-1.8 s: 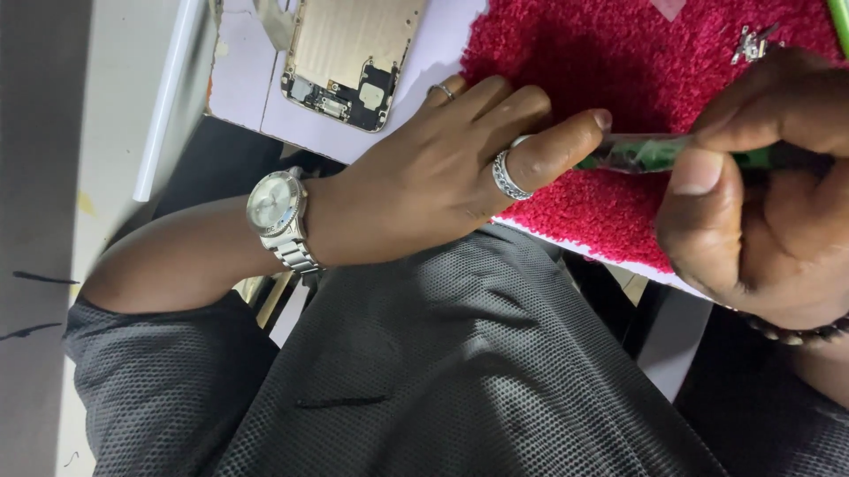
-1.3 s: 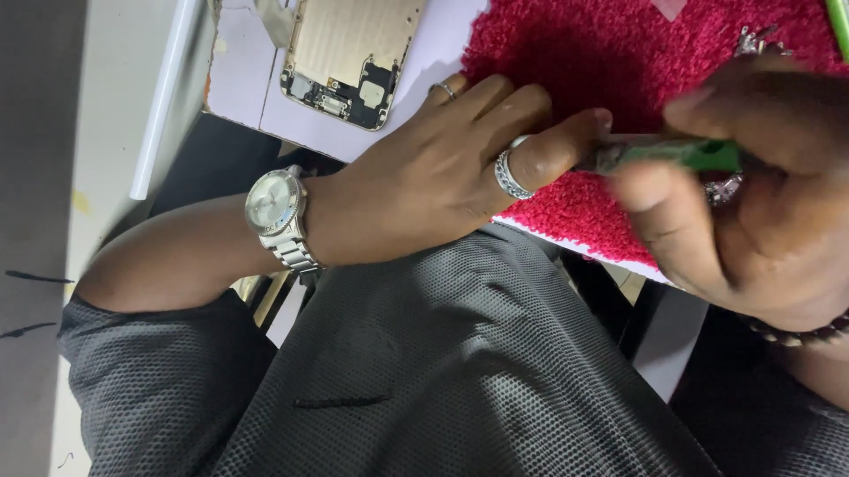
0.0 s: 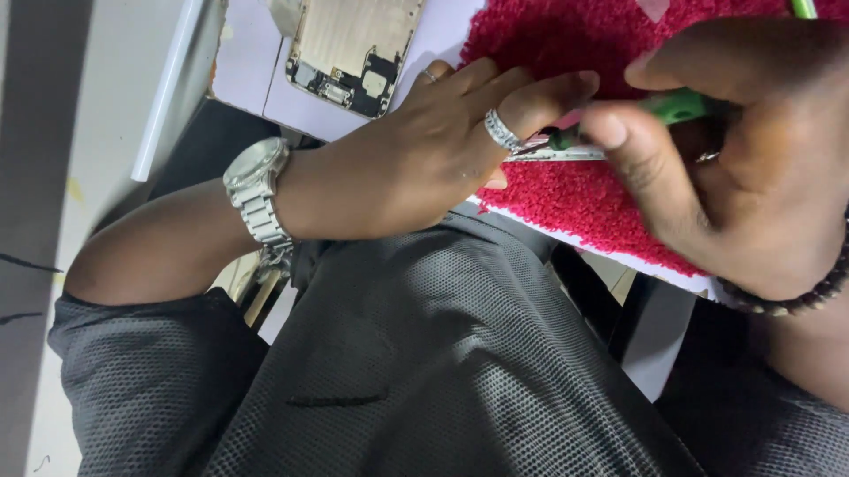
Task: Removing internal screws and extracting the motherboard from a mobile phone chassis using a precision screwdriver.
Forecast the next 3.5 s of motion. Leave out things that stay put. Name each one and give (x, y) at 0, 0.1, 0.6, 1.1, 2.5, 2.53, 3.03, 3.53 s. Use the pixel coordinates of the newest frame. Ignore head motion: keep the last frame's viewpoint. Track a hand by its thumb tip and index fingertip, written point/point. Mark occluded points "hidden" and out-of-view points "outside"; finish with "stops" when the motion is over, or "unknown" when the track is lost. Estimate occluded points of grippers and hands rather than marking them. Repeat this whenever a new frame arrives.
green precision screwdriver: (657, 111) (652, 120) (649, 72) (636, 102) (644, 100) (646, 100) (677, 91) (671, 92)
silver phone chassis: (584, 148) (583, 144) (593, 142) (575, 138) (575, 127) (577, 127) (594, 130) (590, 131)
left hand: (477, 152)/(580, 88) (482, 161)/(544, 104) (479, 148)/(564, 80) (476, 145)/(565, 91) (475, 145)/(568, 70) (477, 148)/(568, 68) (470, 149)/(568, 74) (474, 146)/(563, 75)
right hand: (578, 117)/(632, 87) (595, 122)/(620, 83) (619, 70)/(670, 6) (575, 141)/(647, 63) (594, 140)/outside (599, 128)/(698, 4) (649, 72)/(719, 12) (630, 78)/(697, 19)

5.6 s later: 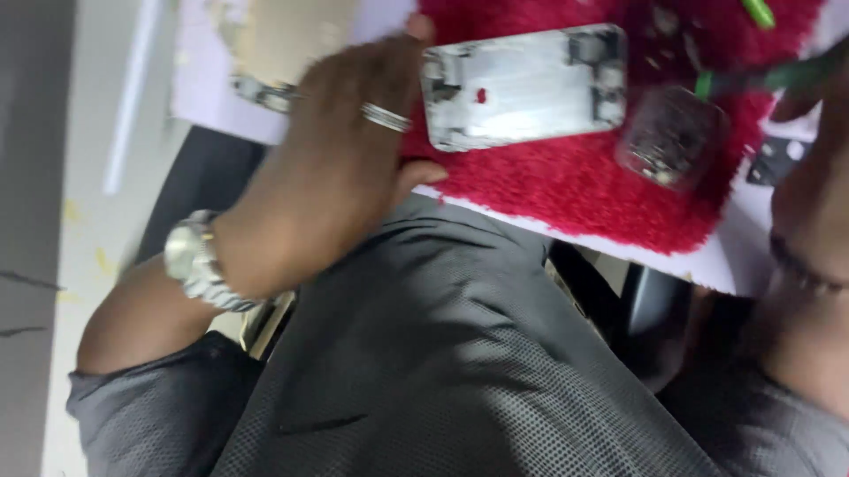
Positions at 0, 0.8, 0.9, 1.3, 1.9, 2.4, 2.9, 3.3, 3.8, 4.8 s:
green precision screwdriver: (756, 78) (584, 169) (581, 170) (514, 231) (483, 224) (491, 240) (648, 169) (595, 118) (586, 106) (569, 92)
silver phone chassis: (524, 87) (519, 72) (519, 71) (508, 69) (508, 76) (513, 87) (520, 91) stops
left hand: (451, 174)/(424, 39) (418, 101)/(454, 41) (418, 101)/(452, 42) (418, 103)/(448, 37) (424, 118)/(454, 84) (449, 128)/(459, 99) (416, 123)/(445, 72) (423, 140)/(459, 69) (424, 147)/(460, 69) (434, 138)/(468, 72)
right hand: (763, 101)/(759, 95) (612, 193)/(682, 201) (603, 205)/(666, 200) (488, 266)/(526, 286) (449, 248)/(474, 254) (467, 283)/(493, 284) (694, 170)/(682, 192) (618, 101)/(617, 129) (611, 78)/(612, 131) (577, 75)/(604, 52)

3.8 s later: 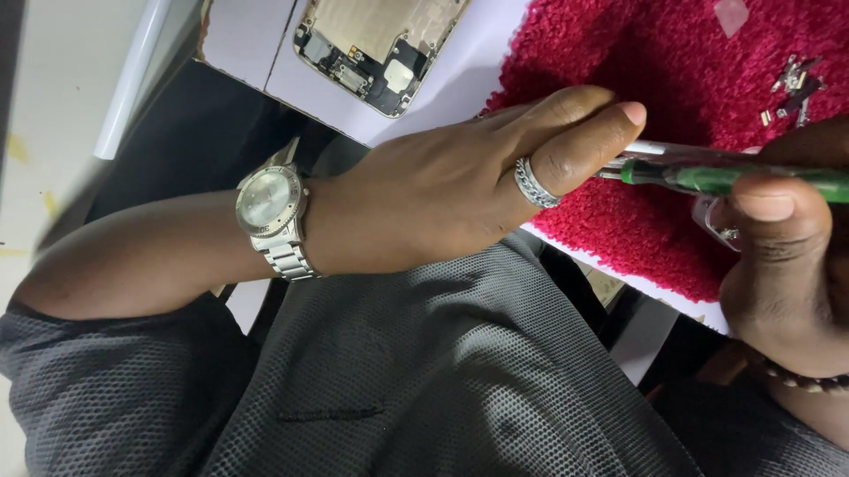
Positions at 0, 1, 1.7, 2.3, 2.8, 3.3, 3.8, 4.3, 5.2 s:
green precision screwdriver: (716, 179) (726, 175) (714, 175) (716, 163) (713, 167) (724, 185) (736, 206) (750, 165) (753, 164)
silver phone chassis: (677, 158) (678, 162) (669, 161) (661, 161) (663, 156) (658, 158) (663, 170) (657, 163) (649, 170)
left hand: (515, 174)/(626, 125) (534, 171)/(637, 134) (529, 159)/(635, 135) (511, 161)/(628, 131) (525, 158)/(625, 130) (530, 157)/(628, 131) (550, 212)/(600, 115) (534, 161)/(637, 128) (528, 164)/(653, 111)
right hand: (772, 168)/(729, 208) (758, 168)/(779, 140) (792, 149)/(769, 174) (795, 137)/(762, 202) (803, 136)/(776, 186) unknown

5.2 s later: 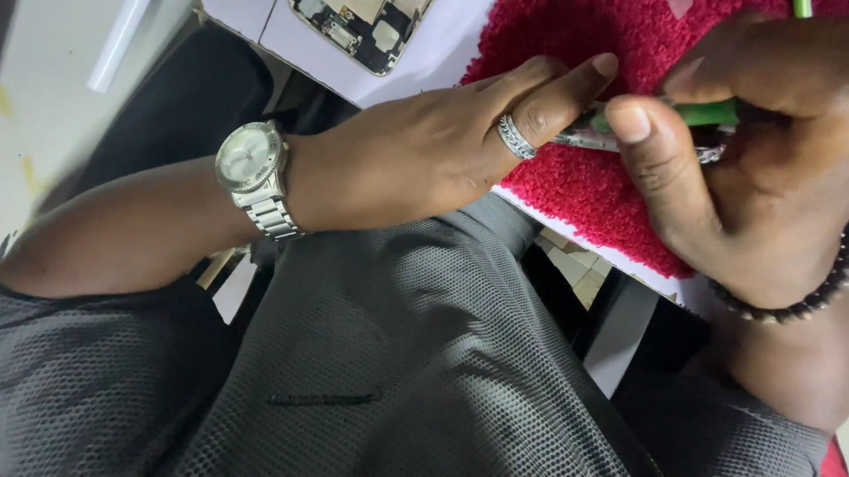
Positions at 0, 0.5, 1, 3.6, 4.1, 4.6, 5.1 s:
green precision screwdriver: (683, 115) (660, 99) (674, 96) hidden hidden hidden (699, 219)
silver phone chassis: (604, 138) (601, 134) (600, 133) (625, 68) (625, 68) (613, 96) (601, 98)
left hand: (499, 139)/(599, 72) (499, 139)/(593, 69) (509, 130)/(597, 63) (734, 187)/(813, 181) (732, 149)/(764, 158) (543, 149)/(621, 15) (510, 108)/outside
right hand: (608, 101)/(658, 111) (601, 95)/(635, 106) (616, 83)/(657, 91) unknown

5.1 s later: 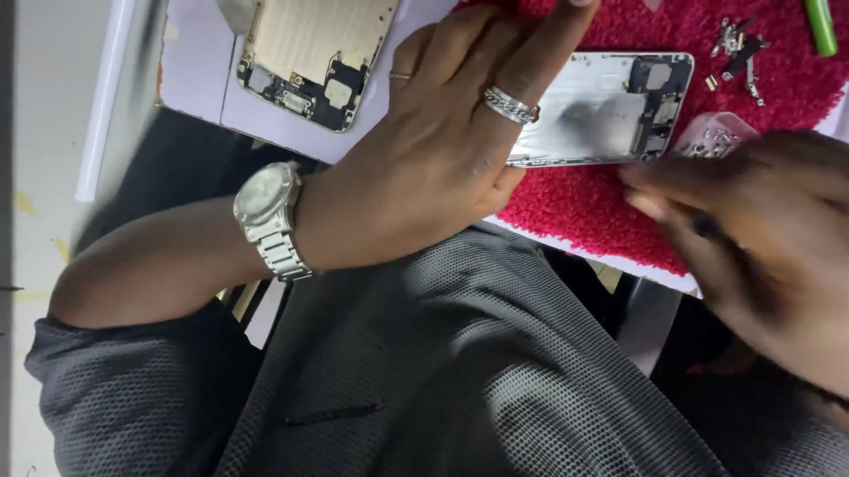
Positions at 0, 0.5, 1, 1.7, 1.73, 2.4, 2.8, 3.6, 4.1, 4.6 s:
green precision screwdriver: (706, 228) (600, 212) (600, 198) (604, 195) (608, 193) (594, 205) (592, 206) (600, 212) (585, 204) (575, 210)
silver phone chassis: (584, 110) (613, 110) (611, 107) (602, 103) (602, 103) (602, 105) (599, 106) (602, 106) (605, 97) (602, 98)
left hand: (492, 125)/(579, 17) (547, 116)/(581, 80) (546, 116)/(583, 68) (529, 98)/(579, 50) (528, 99)/(578, 50) (532, 120)/(583, 51) (521, 127)/(580, 58) (533, 130)/(580, 45) (560, 146)/(581, 40) (552, 136)/(571, 48)
right hand: (643, 211)/(635, 170) (554, 178)/(566, 156) (576, 162)/(569, 158) (583, 158)/(585, 155) (590, 160)/(585, 157) (575, 158)/(592, 151) (582, 169)/(592, 161) (565, 168)/(568, 150) (543, 175)/(544, 161) (538, 163)/(527, 158)

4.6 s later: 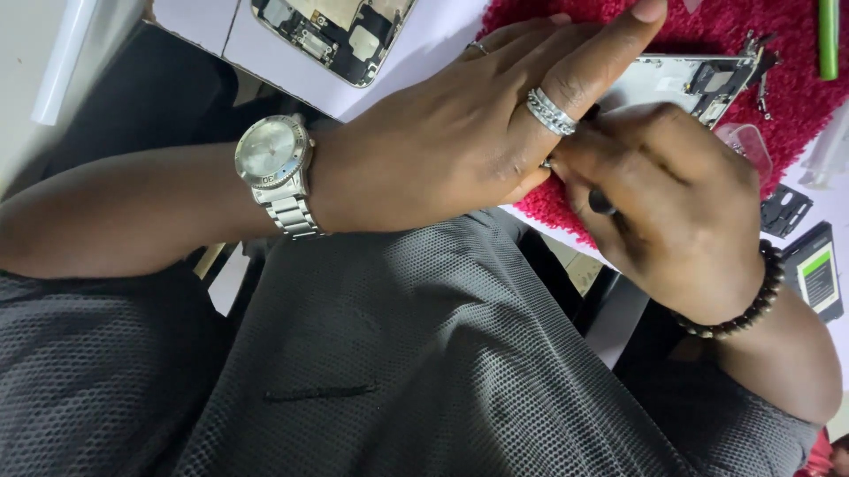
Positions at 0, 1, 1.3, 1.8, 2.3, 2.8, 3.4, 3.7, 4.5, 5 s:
green precision screwdriver: (602, 201) (632, 165) hidden hidden hidden hidden hidden hidden hidden hidden
silver phone chassis: (643, 90) (641, 88) (647, 81) (640, 78) (643, 74) (642, 74) (635, 73) (635, 71) (636, 70) (634, 77)
left hand: (580, 125)/(643, 26) (573, 119)/(640, 8) (553, 90)/(637, 10) (561, 95)/(633, 16) (563, 87)/(637, 9) (563, 96)/(636, 9) (561, 100)/(635, 10) (558, 92)/(644, 5) (564, 96)/(637, 6) (546, 94)/(644, 6)
right hand: (570, 150)/(560, 143) (570, 155)/(550, 156) (569, 145)/(570, 129) (577, 143)/(589, 129) (577, 147)/(585, 128) (592, 146)/(586, 146) (588, 143)/(584, 152) (587, 143)/(586, 149) (593, 151)/(590, 161) (598, 157)/(601, 160)

